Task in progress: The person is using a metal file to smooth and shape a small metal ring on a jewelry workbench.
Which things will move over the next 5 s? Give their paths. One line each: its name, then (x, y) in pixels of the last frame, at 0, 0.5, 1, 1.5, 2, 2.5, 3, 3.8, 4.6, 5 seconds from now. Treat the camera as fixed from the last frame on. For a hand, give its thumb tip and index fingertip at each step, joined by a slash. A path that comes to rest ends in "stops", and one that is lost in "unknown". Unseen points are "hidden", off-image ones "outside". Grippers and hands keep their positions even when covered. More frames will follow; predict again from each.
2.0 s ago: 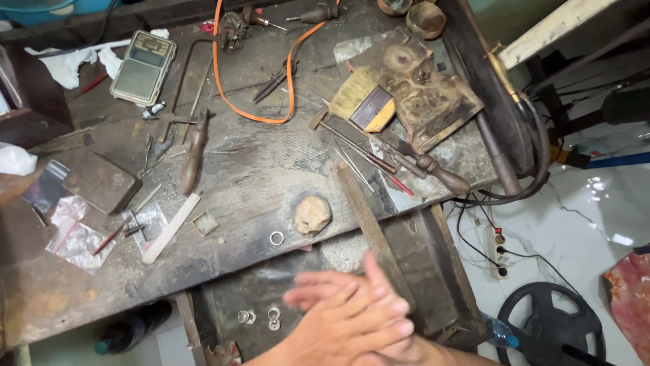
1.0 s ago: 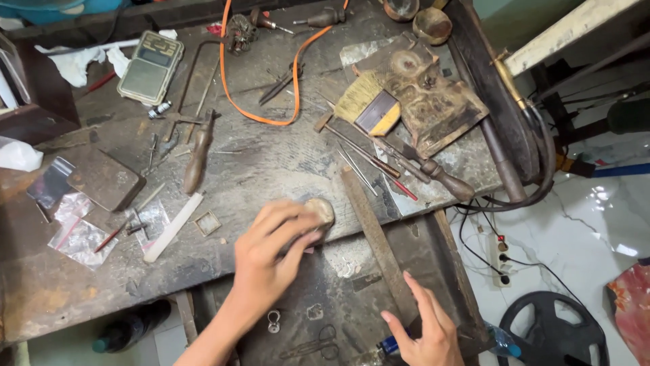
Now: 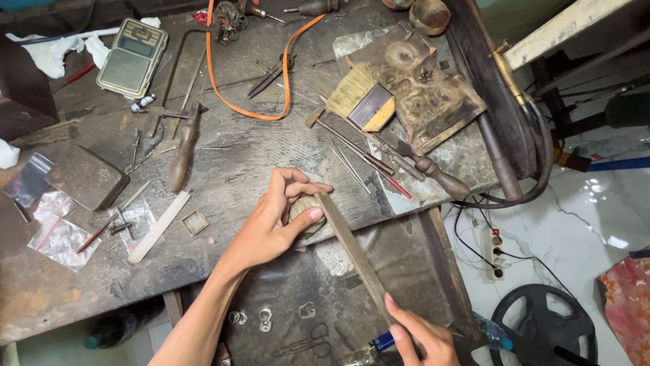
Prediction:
long flat metal file: (364, 268) (329, 204) (319, 174) (358, 271) (328, 213) (322, 172) (355, 260) (299, 159) (357, 261) (331, 214)
left hand: (319, 209)/(305, 190) (316, 208)/(291, 192) (313, 209)/(285, 196) (311, 210)/(284, 199) (314, 210)/(285, 204) (314, 214)/(283, 208) (315, 215)/(284, 212) (314, 214)/(282, 211) (313, 214)/(280, 208) (314, 213)/(285, 207)
right hand: (396, 324)/(387, 298) (359, 268)/(355, 235) (353, 239)/(349, 211) (383, 329)/(377, 302) (354, 276)/(353, 241) (345, 242)/(346, 212) (378, 324)/(372, 294) (329, 227)/(325, 198) (381, 322)/(376, 293) (358, 279)/(356, 247)

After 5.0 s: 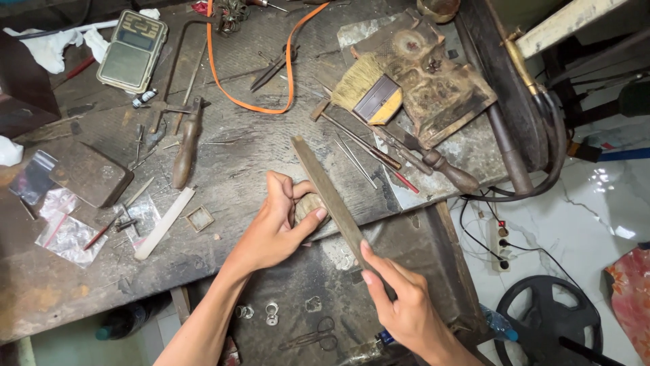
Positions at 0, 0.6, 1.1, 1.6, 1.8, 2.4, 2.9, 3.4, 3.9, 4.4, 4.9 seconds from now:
long flat metal file: (340, 212) (310, 162) (367, 268) (358, 249) (367, 240) (357, 244) (305, 166) (366, 237) (346, 225) (303, 165) (371, 263)
right hand: (365, 276)/(364, 244) (340, 228)/(337, 197) (395, 330)/(390, 303) (386, 313)/(381, 281) (396, 308)/(392, 274) (387, 309)/(383, 273) (336, 229)/(332, 196) (390, 302)/(389, 271) (376, 290)/(373, 255) (336, 221)/(326, 199) (401, 328)/(395, 296)

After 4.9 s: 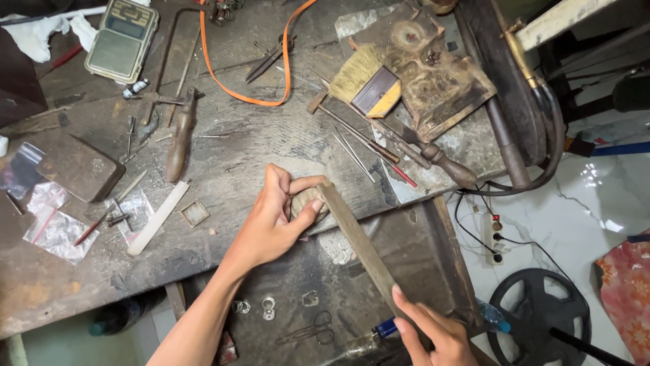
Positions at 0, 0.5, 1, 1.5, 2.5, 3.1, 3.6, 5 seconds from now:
long flat metal file: (370, 257) (318, 182) (353, 216) (345, 219) (368, 258) (300, 157) (367, 260) (337, 210)
right hand: (400, 322)/(394, 290) (347, 247)/(345, 212) (378, 283)/(379, 250) (374, 284)/(371, 248) (399, 322)/(392, 289) (333, 217)/(323, 193) (399, 323)/(392, 291) (368, 273)/(366, 238)

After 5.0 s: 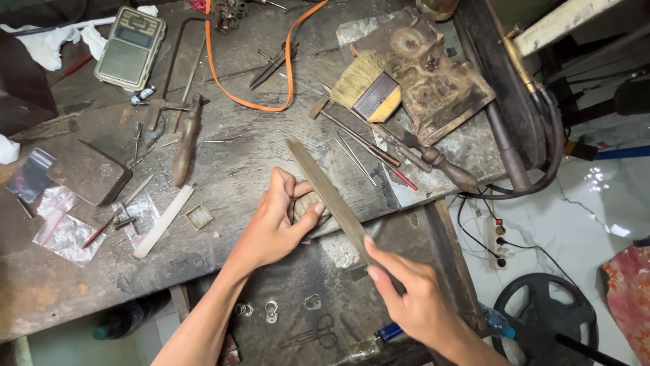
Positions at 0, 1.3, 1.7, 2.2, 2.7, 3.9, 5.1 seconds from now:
long flat metal file: (340, 211) (353, 213) (371, 240) (375, 243) stops
small silver ring: hidden hidden hidden (296, 213) (275, 231) stops
left hand: (319, 204)/(291, 200) (312, 200)/(287, 201) (319, 217)/(304, 208) (305, 214)/(290, 209) (286, 233)/(279, 222) (315, 276)/(331, 264) (314, 278)/(330, 275)
right hand: (371, 274)/(368, 239) (381, 277)/(379, 248) (388, 293)/(390, 267) (386, 295)/(389, 270) stops

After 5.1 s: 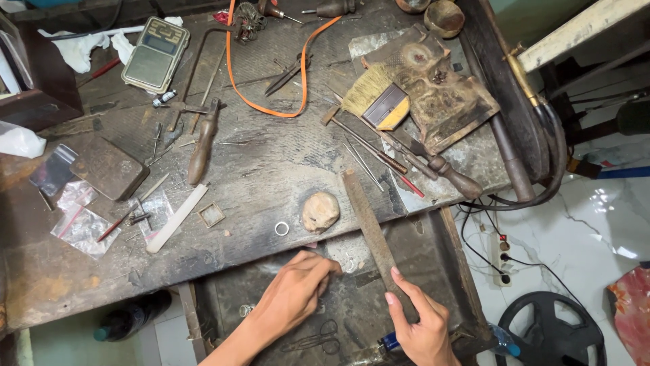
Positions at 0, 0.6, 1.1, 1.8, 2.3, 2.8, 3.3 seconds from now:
long flat metal file: (380, 248) (379, 248) (380, 248) (379, 246) (380, 246) (375, 267) (358, 226)
small silver ring: (281, 228) (281, 228) (281, 228) (294, 223) (336, 201) hidden hidden
left hand: (321, 276)/(336, 273) (334, 273)/(337, 262) (339, 283)/(325, 290) (296, 229)/(297, 217) (338, 205)/(344, 196) (333, 202)/(314, 183) (330, 202)/(309, 184)
right hand: (390, 297)/(393, 274) (389, 296)/(393, 274) (390, 296)/(394, 273) (389, 295)/(392, 273) (389, 304)/(393, 276) (403, 324)/(396, 304) (388, 285)/(384, 253)

